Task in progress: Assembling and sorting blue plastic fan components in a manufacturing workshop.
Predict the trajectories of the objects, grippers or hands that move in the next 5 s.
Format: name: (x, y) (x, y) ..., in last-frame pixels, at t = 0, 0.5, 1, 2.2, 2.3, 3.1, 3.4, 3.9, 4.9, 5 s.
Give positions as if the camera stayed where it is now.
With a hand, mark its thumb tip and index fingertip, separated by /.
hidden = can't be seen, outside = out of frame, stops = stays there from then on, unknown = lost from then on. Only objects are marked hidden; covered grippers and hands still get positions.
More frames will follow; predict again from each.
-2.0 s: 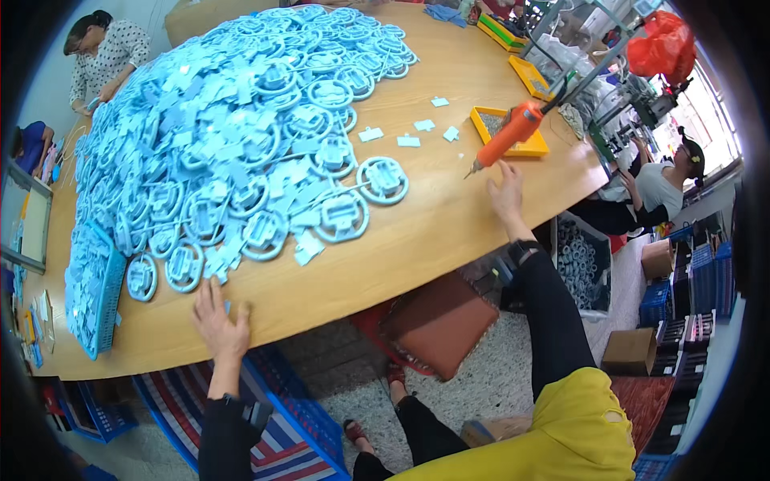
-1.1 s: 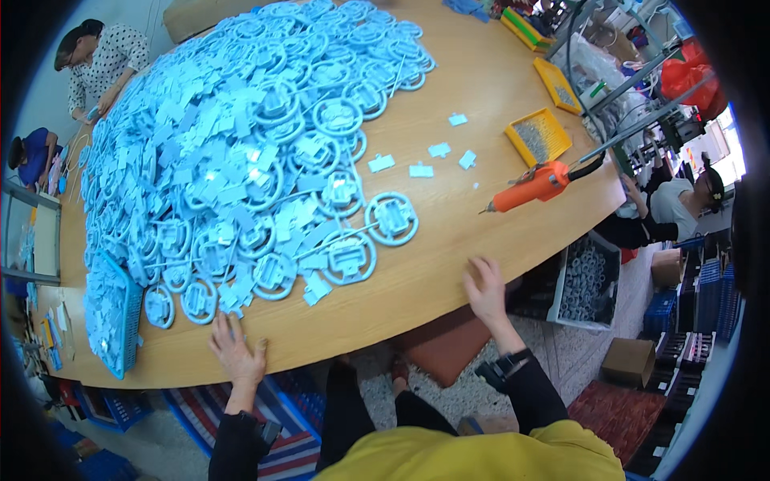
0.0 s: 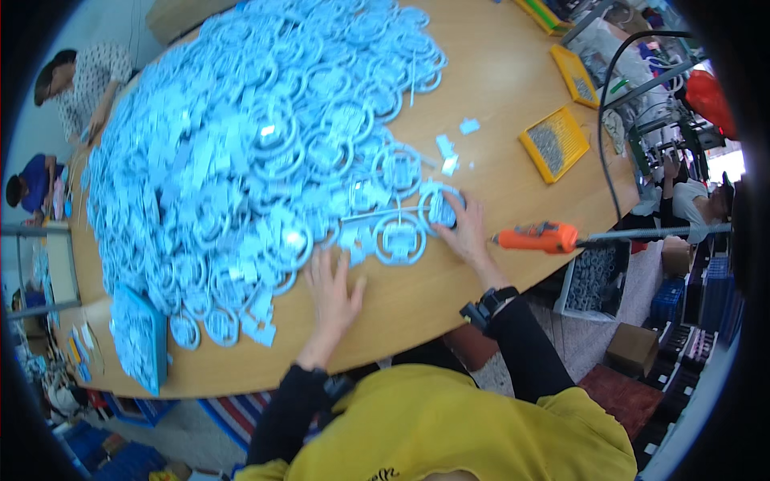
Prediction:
blue plastic fan ring with stem: (442, 208) (387, 271) (308, 289) (327, 268) (333, 272) (361, 254) (380, 244) (490, 89) (473, 81) (473, 81)
blue plastic fan ring with stem: (398, 170) (398, 170) (398, 170) (398, 170) (398, 170) (398, 170) (398, 170) (398, 168) (335, 201) (331, 202)
small blue plastic cover plate: (427, 189) (427, 189) (449, 187) (360, 246) (362, 246) (368, 253) (385, 240) hidden hidden hidden
small blue plastic cover plate: (445, 146) (445, 146) (445, 146) (445, 146) (445, 146) (445, 146) (445, 146) (445, 146) (357, 191) (352, 193)
left hand: (364, 281)/(350, 252) (387, 267)/(382, 245) (297, 300)/(293, 268) (323, 290)/(328, 249) (329, 289)/(331, 246) (370, 260)/(352, 230) (391, 248)/(371, 219) (407, 177)/(381, 138) (341, 191)/(340, 180) (340, 192)/(337, 182)
right hand: (435, 227)/(447, 194) (410, 287)/(417, 244) (439, 194)/(444, 184) (343, 250)/(350, 236) (347, 248)/(352, 237) (385, 252)/(380, 247) (398, 240)/(397, 233) (451, 139)/(459, 136) (357, 194)/(353, 188) (351, 202)/(347, 184)

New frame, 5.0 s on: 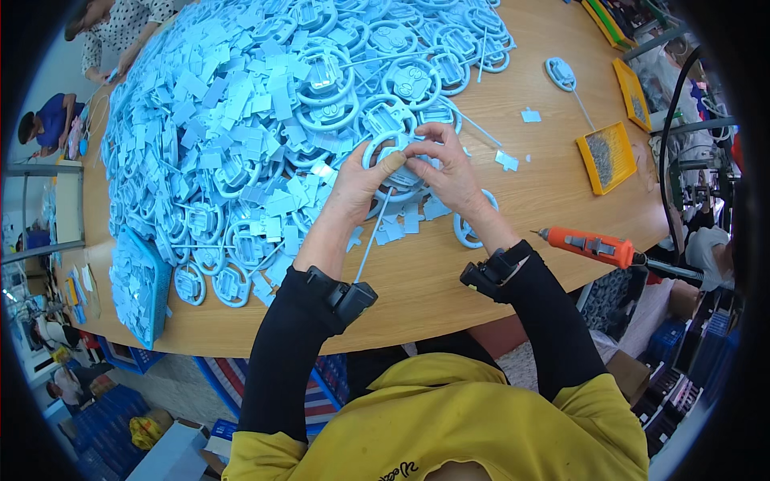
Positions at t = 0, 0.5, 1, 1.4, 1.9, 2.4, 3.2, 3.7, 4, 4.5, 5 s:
blue plastic fan ring with stem: (395, 162) (398, 161) (463, 108) (595, 103) stops
blue plastic fan ring with stem: (474, 220) (474, 220) (471, 211) (454, 218) (410, 174) (387, 180) (526, 124) (564, 60) stops
blue plastic fan ring with stem: (387, 119) (387, 119) (387, 119) (387, 119) (387, 119) (387, 119) (387, 119) (388, 130) (444, 165) (356, 180) (354, 171)
small blue plastic cover plate: (405, 159) (401, 160) (461, 112) hidden hidden hidden hidden hidden hidden hidden hidden
small blue plastic cover plate: (531, 115) (531, 115) (531, 115) (525, 115) (498, 124) (402, 180) hidden hidden hidden hidden hidden
small blue plastic cover plate: (507, 160) (507, 160) (507, 160) (507, 160) (507, 160) (507, 160) (507, 160) (487, 162) (533, 167) (391, 171) (385, 168)
left hand: (400, 154)/(394, 142) (407, 156)/(393, 146) (476, 222)/(452, 187) (435, 236)/(428, 208) (397, 162)/(404, 155) (396, 186)/(393, 163) (419, 160)/(395, 108) (416, 171)/(424, 123) (469, 205)/(485, 157) (403, 192)/(378, 119) (395, 194)/(375, 119)
right hand: (408, 168)/(407, 147) (408, 168)/(408, 158) (477, 122)/(461, 116) (533, 107)/(537, 97) (503, 136)/(507, 134) (426, 197)/(423, 189) (528, 150)/(524, 145) (497, 173)/(498, 158) (534, 165)/(535, 156) (421, 153)/(418, 156) (399, 165)/(399, 143)

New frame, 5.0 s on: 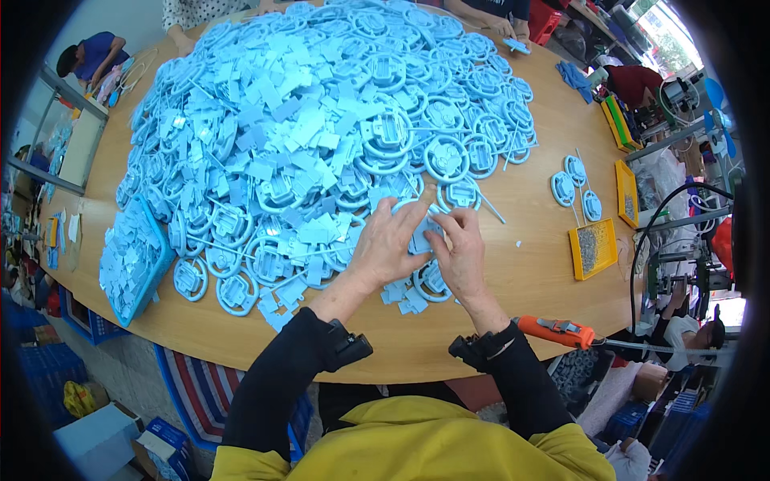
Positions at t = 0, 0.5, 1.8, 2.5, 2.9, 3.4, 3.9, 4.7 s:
blue plastic fan ring with stem: (415, 228) (408, 231) (571, 190) stops
blue plastic fan ring with stem: hidden hidden (240, 213) (370, 203) (368, 211) (474, 225) (558, 210) (558, 210)
blue plastic fan ring with stem: hidden hidden hidden hidden (386, 167) (386, 167) (386, 155) (316, 258)
small blue plastic cover plate: (431, 231) (412, 229) hidden hidden hidden hidden hidden hidden
small blue plastic cover plate: hidden hidden (471, 254) (388, 217) (372, 216) hidden hidden hidden
small blue plastic cover plate: hidden hidden hidden hidden hidden hidden (466, 287) (333, 255)
left hand: (423, 253)/(429, 190) (412, 228)/(390, 185) (219, 219)/(231, 195) (376, 209)/(358, 191) (371, 224)/(355, 198) (433, 247)/(408, 200) (392, 163)/(385, 142) (320, 294)/(297, 257)
right hand: (433, 231)/(438, 213) (414, 251)/(423, 209) (472, 258)/(477, 249) (398, 213)/(399, 214) (388, 213)/(386, 204) (482, 235)/(476, 230) (460, 295)/(469, 276) (338, 239)/(333, 242)

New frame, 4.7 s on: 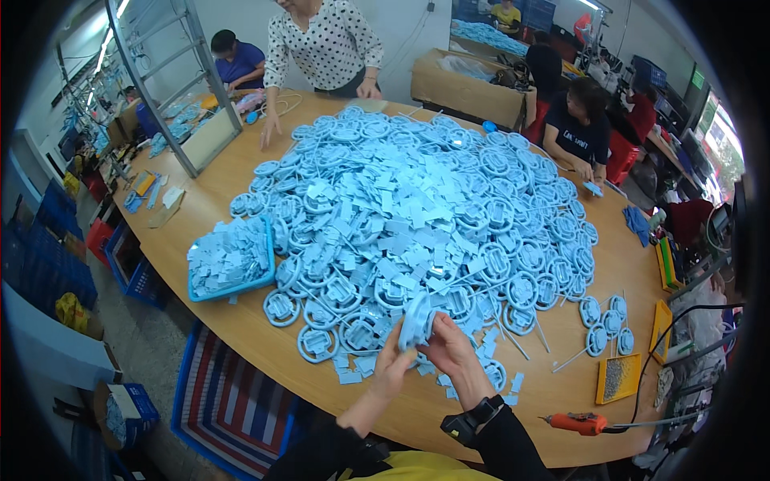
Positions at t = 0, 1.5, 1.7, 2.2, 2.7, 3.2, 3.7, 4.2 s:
blue plastic fan ring with stem: (416, 322) (453, 332) (474, 334) (557, 333) (572, 330) stops
blue plastic fan ring with stem: hidden (403, 346) (403, 346) (403, 346) (350, 344) (369, 353) (372, 349) (383, 346)
small blue plastic cover plate: (427, 325) (456, 333) (476, 334) hidden hidden hidden hidden hidden
small blue plastic cover plate: hidden hidden hidden hidden (457, 285) (393, 340) (391, 355) (394, 347)
left hand: (411, 347)/(401, 317) (457, 335)/(450, 324) (481, 342)/(475, 327) (383, 333)/(364, 303) (366, 353)/(340, 329) (368, 344)/(331, 325) (362, 354)/(361, 335) (384, 355)/(368, 320)
right hand: (436, 314)/(430, 316) (467, 338)/(464, 334) (485, 343)/(486, 336) (544, 345)/(537, 344) (461, 291)/(456, 280) (396, 338)/(395, 333) (398, 349)/(398, 341) (397, 352)/(399, 341)

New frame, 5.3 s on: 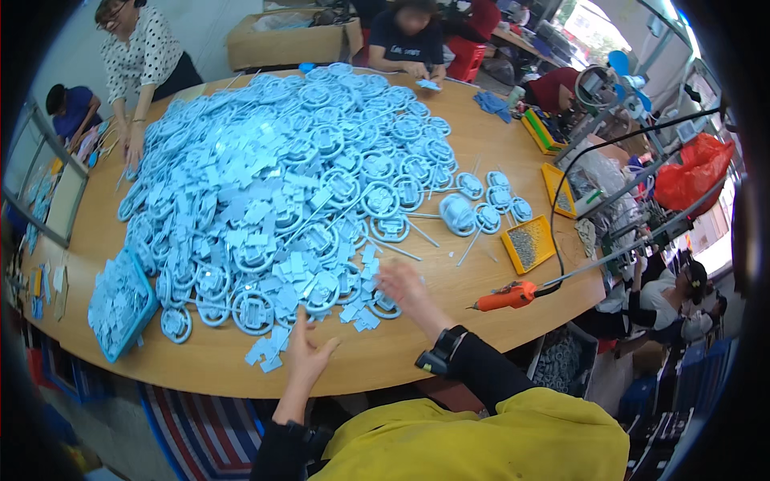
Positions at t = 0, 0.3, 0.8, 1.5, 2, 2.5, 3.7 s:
left hand: (336, 342)/(300, 308) (292, 452)/(268, 448) outside outside unknown
right hand: (398, 262)/(390, 260) (308, 415)/(303, 412) (293, 466)/(295, 463) outside unknown

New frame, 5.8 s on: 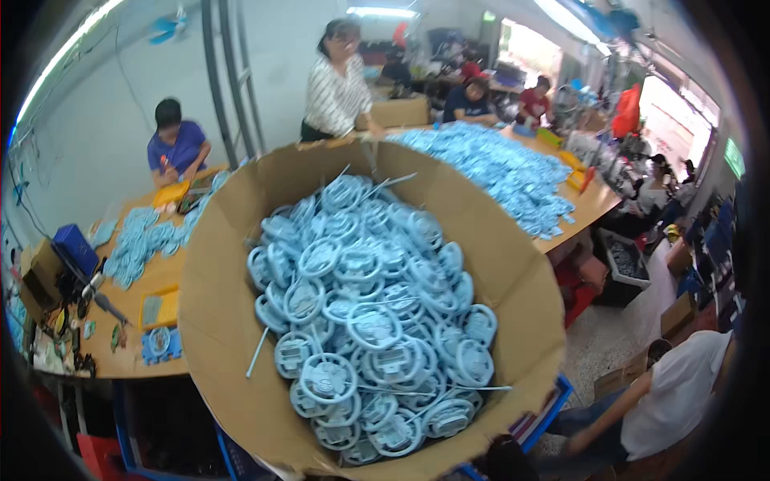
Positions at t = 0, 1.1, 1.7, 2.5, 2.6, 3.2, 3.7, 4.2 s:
blue cardboard box of fan parts: (371, 313) (283, 289) (216, 273) (282, 216) (286, 215) (276, 207) (182, 120) (296, 135)
left hand: (266, 360)/(298, 371) (309, 428)/(214, 377) (324, 461)/(171, 315) (249, 226)/(235, 206) (267, 223)/(252, 197) (313, 234)/(294, 182) (289, 183)/(285, 181) (283, 182)/(283, 168)
right hand: (572, 323)/(568, 305) (457, 214)/(435, 199) (410, 172)/(391, 159) (351, 58)/(346, 55) (343, 39)/(340, 37) (292, 41)/(301, 39) (98, 61)/(101, 59) (360, 90)/(368, 93)

